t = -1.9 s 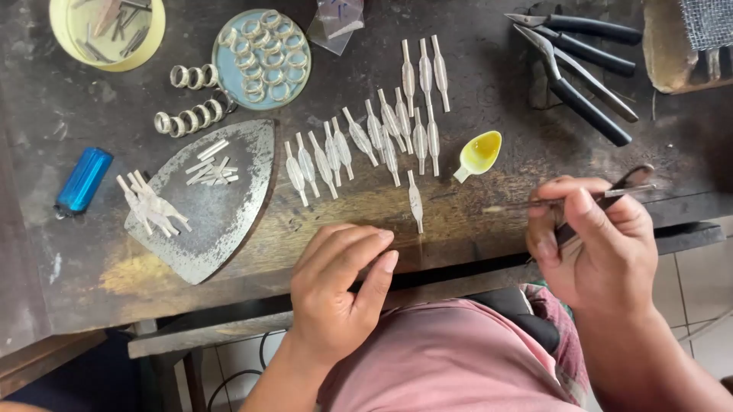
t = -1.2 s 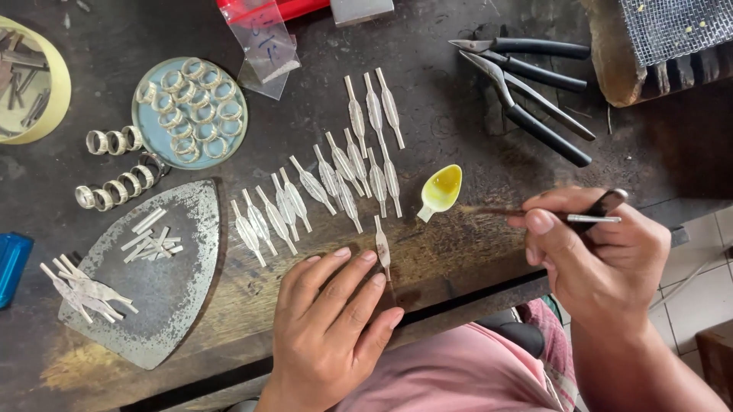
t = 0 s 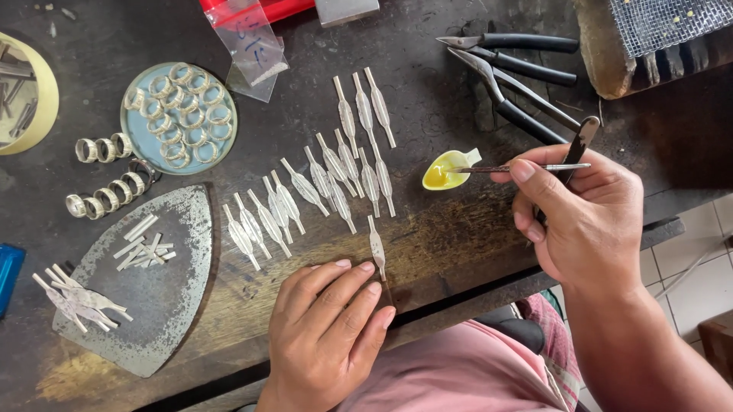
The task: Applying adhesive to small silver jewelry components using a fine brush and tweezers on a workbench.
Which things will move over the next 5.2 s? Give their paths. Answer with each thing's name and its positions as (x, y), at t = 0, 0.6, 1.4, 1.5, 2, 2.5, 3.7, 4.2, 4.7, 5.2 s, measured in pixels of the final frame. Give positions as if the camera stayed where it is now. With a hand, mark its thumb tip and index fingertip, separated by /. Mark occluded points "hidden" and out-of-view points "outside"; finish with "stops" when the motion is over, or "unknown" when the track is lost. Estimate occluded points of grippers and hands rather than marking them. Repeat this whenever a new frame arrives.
fine brush: (515, 168) (520, 168) (559, 224) (564, 230) (539, 228) (518, 169) (445, 234) (440, 234) (440, 236) (517, 179)
black tweezers: (565, 172) (570, 175) (611, 235) (620, 242) (592, 238) (564, 175) (490, 237) (483, 236) (483, 239) (566, 187)
left hand: (392, 307)/(377, 292) (390, 306)/(379, 290) (387, 312)/(379, 301) (387, 313)/(376, 303) (378, 321)/(371, 313) (377, 316)/(369, 304) (397, 318)/(381, 292) stops
right hand: (517, 160)/(517, 168) (523, 160)/(523, 168) (568, 218)/(567, 223) (577, 226)/(570, 227) (541, 221)/(543, 227) (516, 160)/(515, 168) (446, 231)/(445, 233) (436, 229)/(435, 233) (436, 232)/(435, 237) (524, 167)/(518, 185)

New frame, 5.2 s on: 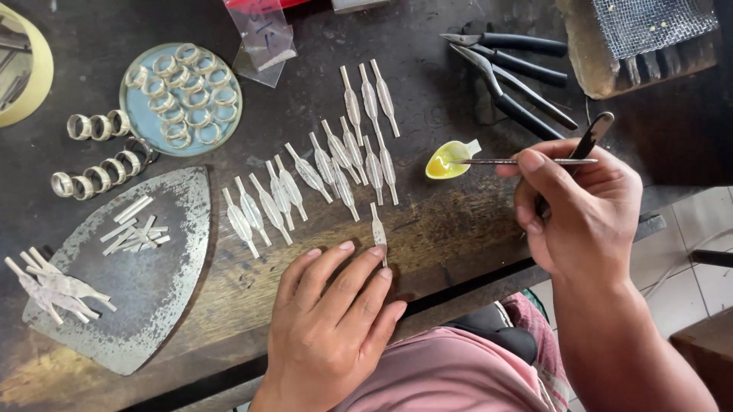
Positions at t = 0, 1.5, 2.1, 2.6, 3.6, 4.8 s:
fine brush: (521, 161) (446, 225) (448, 231) (522, 159) (485, 220) (522, 175)
black tweezers: (569, 167) (492, 223) (492, 231) (572, 164) (533, 212) (568, 176)
right hand: (528, 149)/(522, 167) (445, 226)/(444, 221) (444, 234)/(445, 225) (526, 146)/(524, 164) (481, 213)/(481, 215) (524, 163)/(522, 178)

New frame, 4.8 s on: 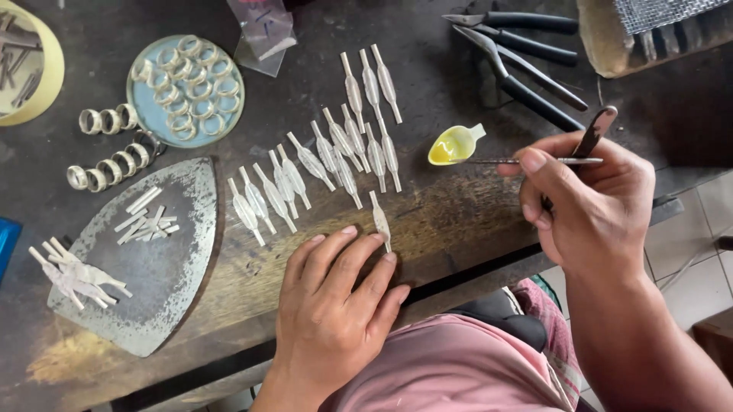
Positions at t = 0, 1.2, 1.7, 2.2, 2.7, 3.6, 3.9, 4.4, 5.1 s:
fine brush: (525, 161) (462, 223) (448, 229) (449, 217) (455, 216) (517, 143) (523, 144) (453, 208) (447, 209)
black tweezers: (573, 161) (508, 219) (492, 224) (493, 217) (501, 213) (564, 147) (572, 146) (500, 205) (490, 204)
right hand: (526, 149)/(526, 164) (459, 231)/(457, 216) (444, 230)/(445, 226) (443, 219)/(444, 213) (453, 218)/(454, 209) (517, 132)/(517, 144) (526, 132)/(525, 146) (450, 215)/(449, 203) (440, 209)/(442, 208)

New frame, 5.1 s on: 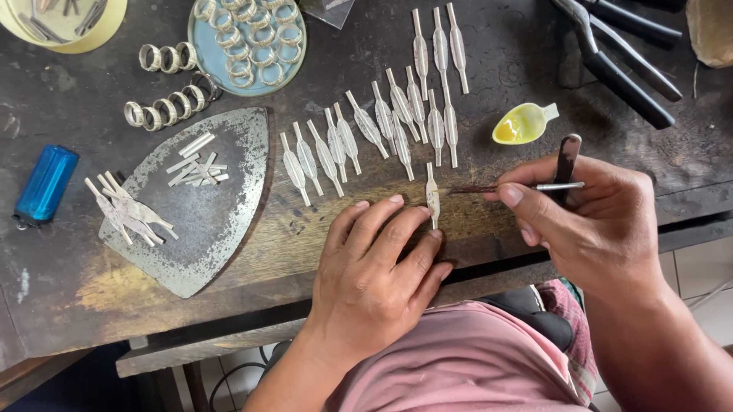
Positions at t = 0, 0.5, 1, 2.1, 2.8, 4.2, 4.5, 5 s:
fine brush: (508, 189) (511, 198) (514, 202) (622, 124) (508, 187) (541, 226) (552, 194) (579, 88)
black tweezers: (560, 189) (560, 194) (561, 197) (664, 135) (561, 189) (593, 228) (603, 220) (624, 153)
left hand: (450, 259)/(435, 238) (450, 260)/(435, 237) (452, 259)/(434, 237) (453, 259)/(439, 238) (451, 258)/(434, 236) (435, 275)/(425, 270) (439, 267)/(429, 262) (448, 256)/(431, 260)
right hand: (502, 188)/(502, 188) (505, 194)/(506, 201) (506, 196)/(510, 201) (609, 114)/(613, 132) (502, 188)/(504, 185) (526, 225)/(531, 213) (559, 215)/(536, 189) (610, 132)/(574, 114)

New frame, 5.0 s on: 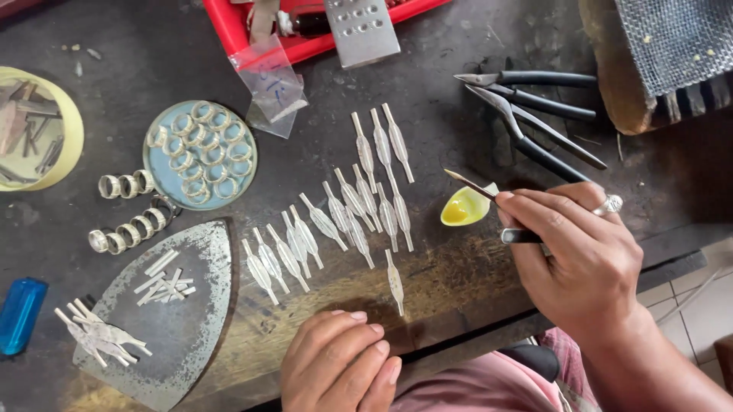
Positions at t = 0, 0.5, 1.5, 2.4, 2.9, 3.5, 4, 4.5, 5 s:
fine brush: (490, 196) (474, 195) (468, 190) stops
black tweezers: (550, 236) (522, 228) (415, 260) (171, 258) (177, 261) (220, 250) (257, 256) (253, 265) (259, 244)
small thin silver strip: (163, 264) (163, 264) (163, 264) (145, 273) (141, 278) (163, 268) (178, 279) (186, 284) (194, 279)
left hand: (399, 353)/(387, 354) (393, 352)/(381, 353) (225, 403)/outside (219, 398)/(203, 359) (216, 402)/(211, 370) (224, 396)/(222, 370) (226, 396)/(224, 369) (229, 394)/(227, 368) (232, 393)/(227, 365)
right hand: (536, 213)/(500, 201) (514, 197)/(481, 199) (431, 227)/(400, 210) (156, 269)/(152, 263) (157, 275)/(153, 267) (196, 261)/(196, 255) (231, 270)/(238, 259) (226, 276)/(229, 266) (231, 258)/(246, 260)

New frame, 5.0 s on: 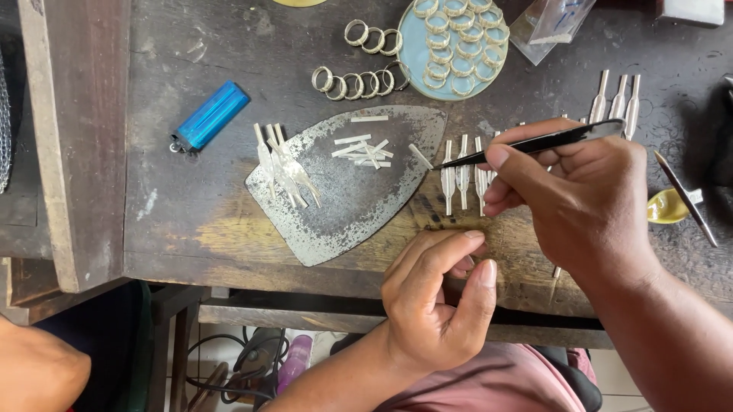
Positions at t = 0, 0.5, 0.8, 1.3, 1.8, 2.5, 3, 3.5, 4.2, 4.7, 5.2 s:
black tweezers: (529, 145) (625, 205) (679, 285) (719, 316) (700, 312) (698, 296) (679, 292) (702, 286) (704, 278) (701, 297) (694, 296)
flat tapered silver ring blank: (559, 268) (559, 268) (559, 268) (559, 268) (559, 268) (572, 239) (567, 237) (569, 236) (579, 237) stops
small thin silver strip: (420, 157) (493, 199) (565, 252) (624, 271) (608, 266) (595, 246) (590, 243) (591, 239) stops
left hand: (486, 265)/(479, 240) (496, 265)/(495, 246) (527, 261)/(521, 248) (608, 314)/(597, 297) (599, 318)/(586, 298) (607, 324)/(590, 293) (607, 319)/(595, 293) (604, 315)/(589, 291) (606, 307)/(591, 286) (606, 308)/(589, 287) (601, 309)/(585, 288)
right hand: (488, 149)/(489, 159) (586, 203)/(579, 212) (658, 282)/(643, 278) (700, 305)/(689, 304) (679, 300)/(663, 306) (668, 273)/(654, 293) (649, 273)/(630, 289) (658, 274)/(668, 268) (664, 258)/(667, 259) (658, 275)/(660, 276) (650, 273)/(652, 274)

